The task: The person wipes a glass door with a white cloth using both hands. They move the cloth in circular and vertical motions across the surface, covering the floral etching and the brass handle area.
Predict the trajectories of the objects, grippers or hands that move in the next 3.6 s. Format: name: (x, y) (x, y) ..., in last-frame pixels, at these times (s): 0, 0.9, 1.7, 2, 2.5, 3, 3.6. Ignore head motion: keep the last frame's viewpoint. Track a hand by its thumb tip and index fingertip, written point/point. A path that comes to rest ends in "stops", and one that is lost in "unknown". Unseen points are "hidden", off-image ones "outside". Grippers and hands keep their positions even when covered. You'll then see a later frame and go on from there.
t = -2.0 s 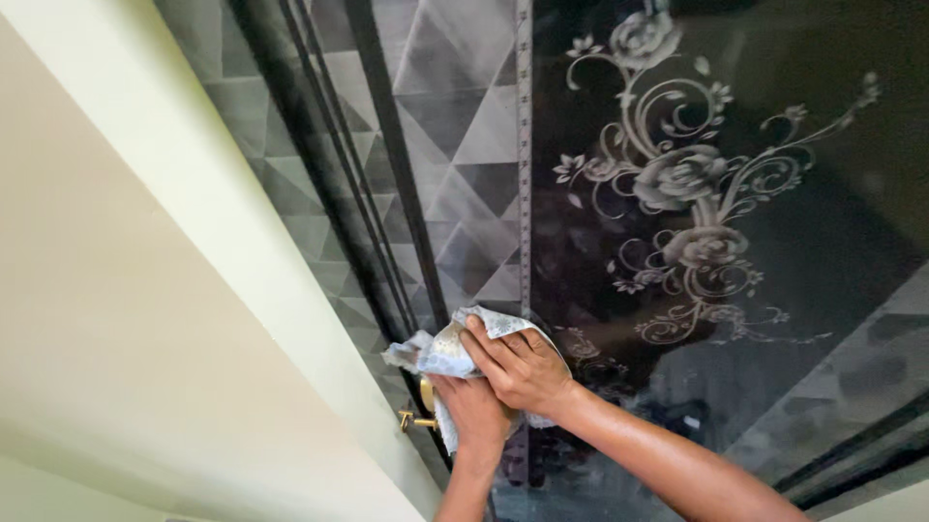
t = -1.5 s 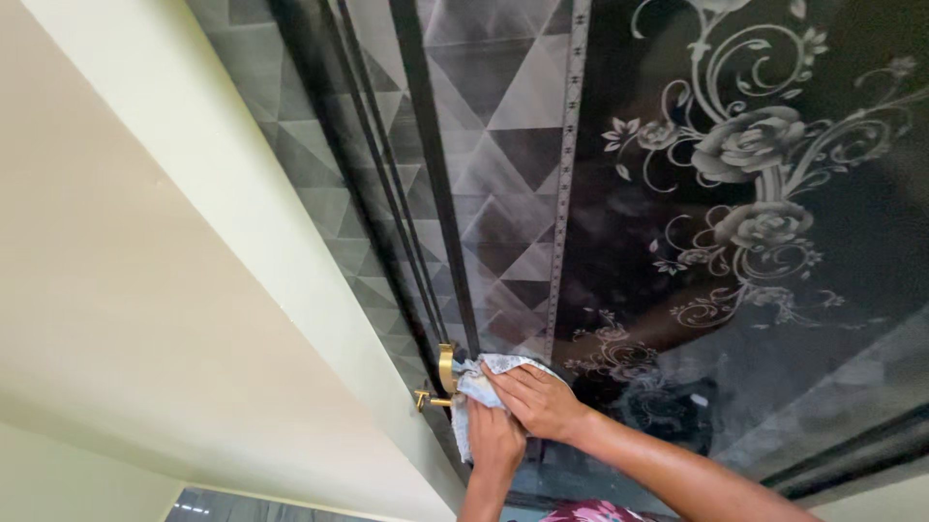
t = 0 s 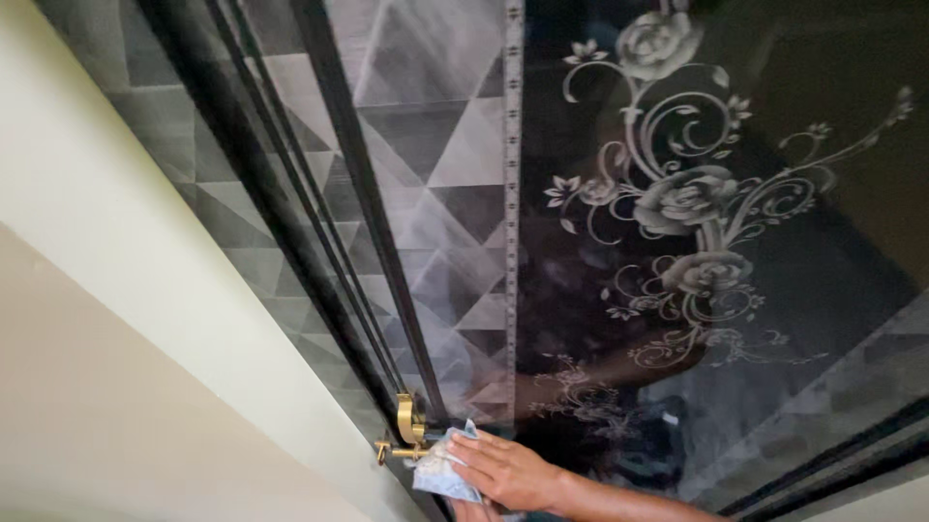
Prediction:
white patterned cloth: (453, 467) (608, 438) (691, 463) (861, 447) (904, 508) (891, 483) outside
left hand: (500, 471)/(464, 446) (597, 416)/(569, 389) (723, 487)/(705, 453) (854, 471)/(847, 415) (907, 492)/outside (910, 486)/outside outside
right hand: (476, 485)/(456, 465) (639, 436)/(643, 405) (723, 479)/(726, 449) (889, 448)/outside outside outside/(927, 488) outside

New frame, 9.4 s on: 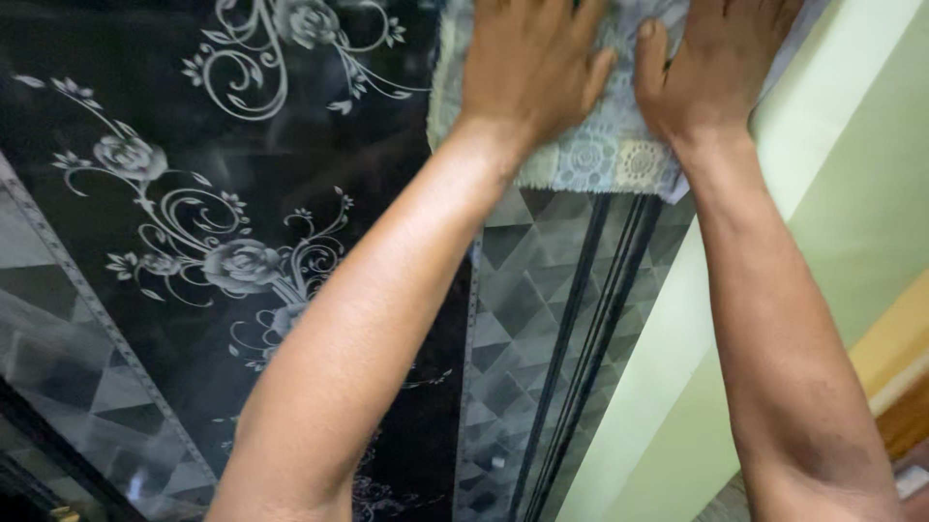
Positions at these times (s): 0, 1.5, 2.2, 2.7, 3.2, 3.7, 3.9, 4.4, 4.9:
white patterned cloth: (617, 94) (390, 217) outside outside (26, 413) (135, 474) (162, 478) (227, 434) (427, 315)
left hand: (610, 59)/(600, 0) (373, 236)/(374, 161) outside outside (16, 407)/outside (149, 472)/(68, 461) (145, 471)/(73, 462) (222, 411)/(160, 399) (412, 338)/(383, 281)
right hand: (650, 35)/outside (407, 223)/(447, 156) outside outside outside (133, 483)/(70, 463) (160, 483)/(104, 468) (231, 443)/(182, 420) (439, 318)/(444, 264)

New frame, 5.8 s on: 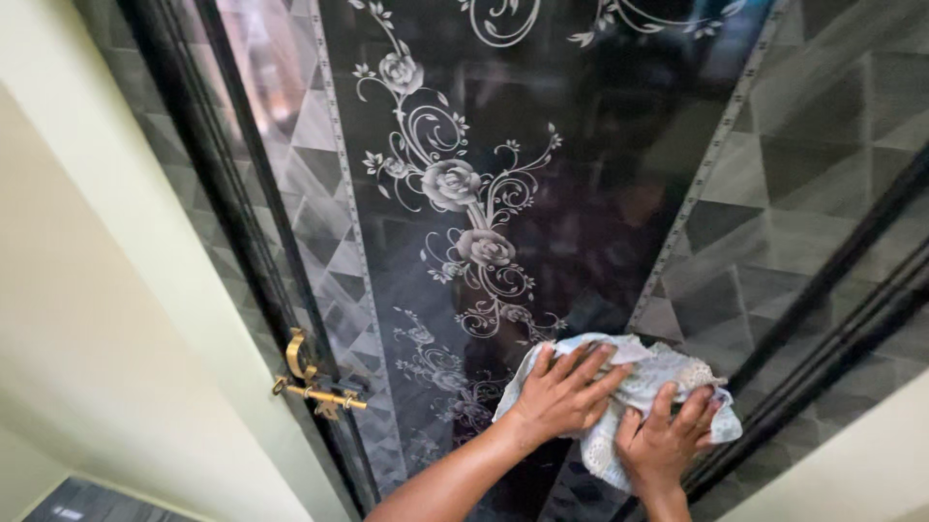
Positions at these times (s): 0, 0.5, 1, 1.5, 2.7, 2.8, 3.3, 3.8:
white patterned cloth: (621, 399) (562, 395) (490, 381) (392, 367) (337, 378) (341, 377) (397, 391) (496, 426)
left hand: (607, 391)/(629, 363) (544, 398)/(522, 359) (477, 387)/(446, 358) (379, 379)/(345, 364) (348, 380)/(347, 369) (351, 381)/(349, 370) (414, 396)/(405, 367) (509, 429)/(486, 400)
right hand: (633, 405)/(671, 380) (573, 399)/(590, 371) (484, 382)/(505, 356) (386, 375)/(385, 350) (334, 382)/(328, 358) (341, 383)/(332, 359) (421, 405)/(409, 377) (529, 447)/(535, 412)

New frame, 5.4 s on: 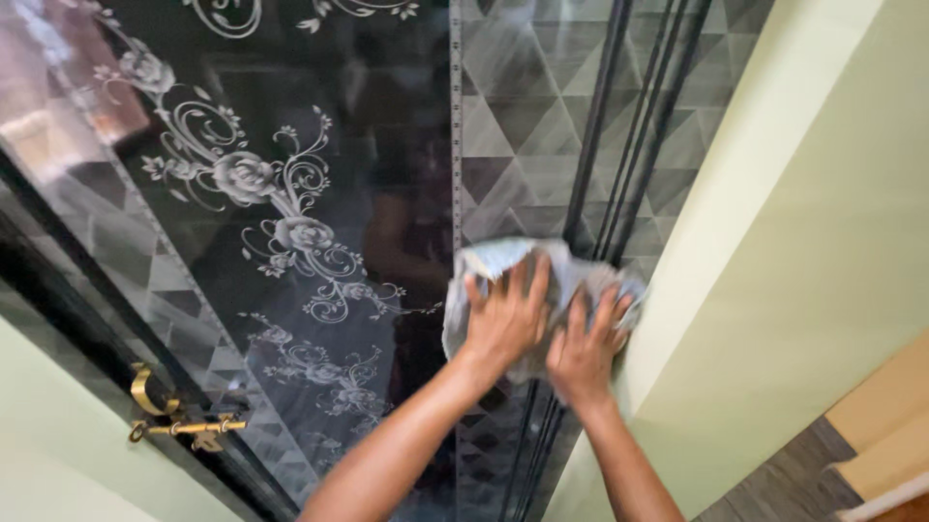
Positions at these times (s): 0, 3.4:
white patterned cloth: (540, 307) outside
left hand: (544, 302)/(543, 255) outside
right hand: (559, 330)/(580, 292) outside

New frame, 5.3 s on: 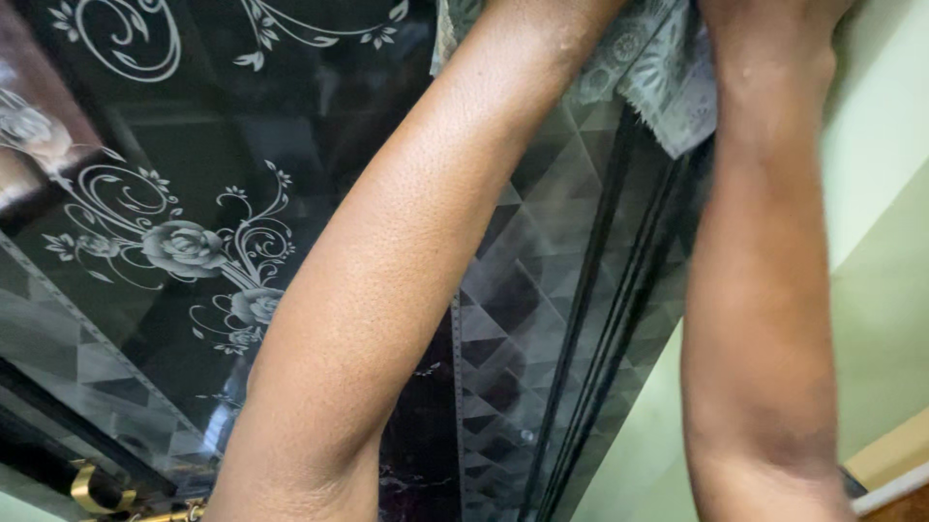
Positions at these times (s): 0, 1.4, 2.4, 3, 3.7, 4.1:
white patterned cloth: hidden (509, 83) outside outside (48, 379) (17, 345)

